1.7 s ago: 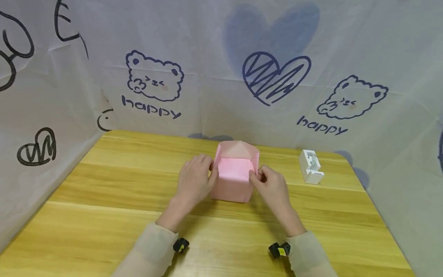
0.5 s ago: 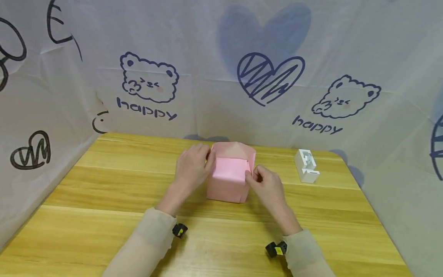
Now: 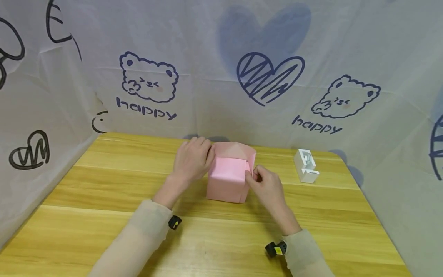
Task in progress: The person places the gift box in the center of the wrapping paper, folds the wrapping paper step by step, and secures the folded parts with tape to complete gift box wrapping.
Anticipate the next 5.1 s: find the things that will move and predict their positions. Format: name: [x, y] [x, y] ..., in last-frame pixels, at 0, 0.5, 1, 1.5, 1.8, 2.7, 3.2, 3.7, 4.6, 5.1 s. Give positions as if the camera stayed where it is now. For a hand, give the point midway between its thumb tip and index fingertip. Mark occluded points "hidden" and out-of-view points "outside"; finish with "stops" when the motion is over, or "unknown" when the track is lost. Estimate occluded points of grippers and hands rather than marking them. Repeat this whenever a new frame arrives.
left hand: [210, 148] [213, 153] [234, 176] [236, 181] [236, 181] stops
right hand: [247, 175] [247, 175] [247, 175] [247, 173] [248, 167] [241, 168] [239, 172] [245, 174] [242, 171] [242, 171]

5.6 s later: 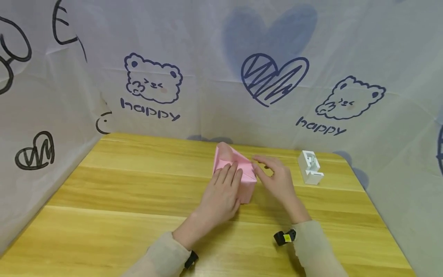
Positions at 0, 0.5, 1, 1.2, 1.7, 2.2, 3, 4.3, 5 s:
right hand: [249, 162] [244, 157] [242, 155] [241, 154] [238, 152] [235, 148] [233, 145] [240, 147] [245, 174]

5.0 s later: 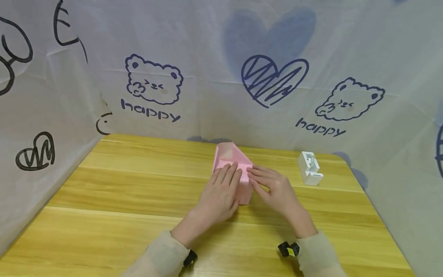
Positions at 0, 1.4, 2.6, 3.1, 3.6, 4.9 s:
left hand: [237, 182] [215, 163] [229, 175] [229, 175] [227, 175] [219, 179]
right hand: [246, 175] [246, 175] [242, 172] [235, 173] stops

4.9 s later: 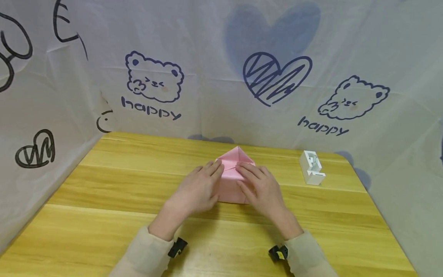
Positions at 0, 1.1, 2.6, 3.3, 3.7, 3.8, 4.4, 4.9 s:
left hand: [220, 178] [225, 176] [233, 153] [237, 153] [237, 154] [237, 154] [229, 167] [228, 170]
right hand: [235, 173] [234, 173] [233, 174] [233, 174] [234, 174] [234, 174] [234, 174] [243, 171]

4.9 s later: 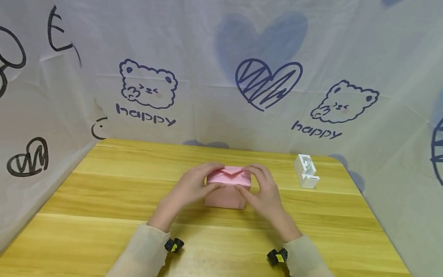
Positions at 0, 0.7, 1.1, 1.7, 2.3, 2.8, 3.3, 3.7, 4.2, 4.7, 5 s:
right hand: [237, 175] [232, 179] [232, 181] [240, 174] [311, 166] [307, 173] [305, 172] [304, 173] [308, 176] stops

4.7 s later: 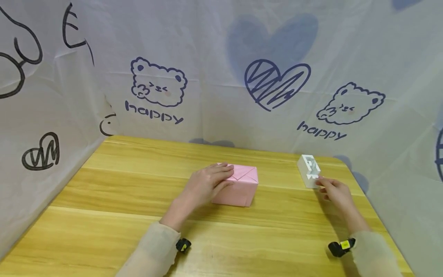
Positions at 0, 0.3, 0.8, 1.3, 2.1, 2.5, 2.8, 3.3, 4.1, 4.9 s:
strip of clear tape: [315, 178] [314, 179] [316, 186] [315, 184] [300, 186] [255, 188] [238, 184] stops
right hand: [311, 177] [311, 177] [309, 189] [308, 186] [293, 184] [254, 186] [239, 183] [238, 187] stops

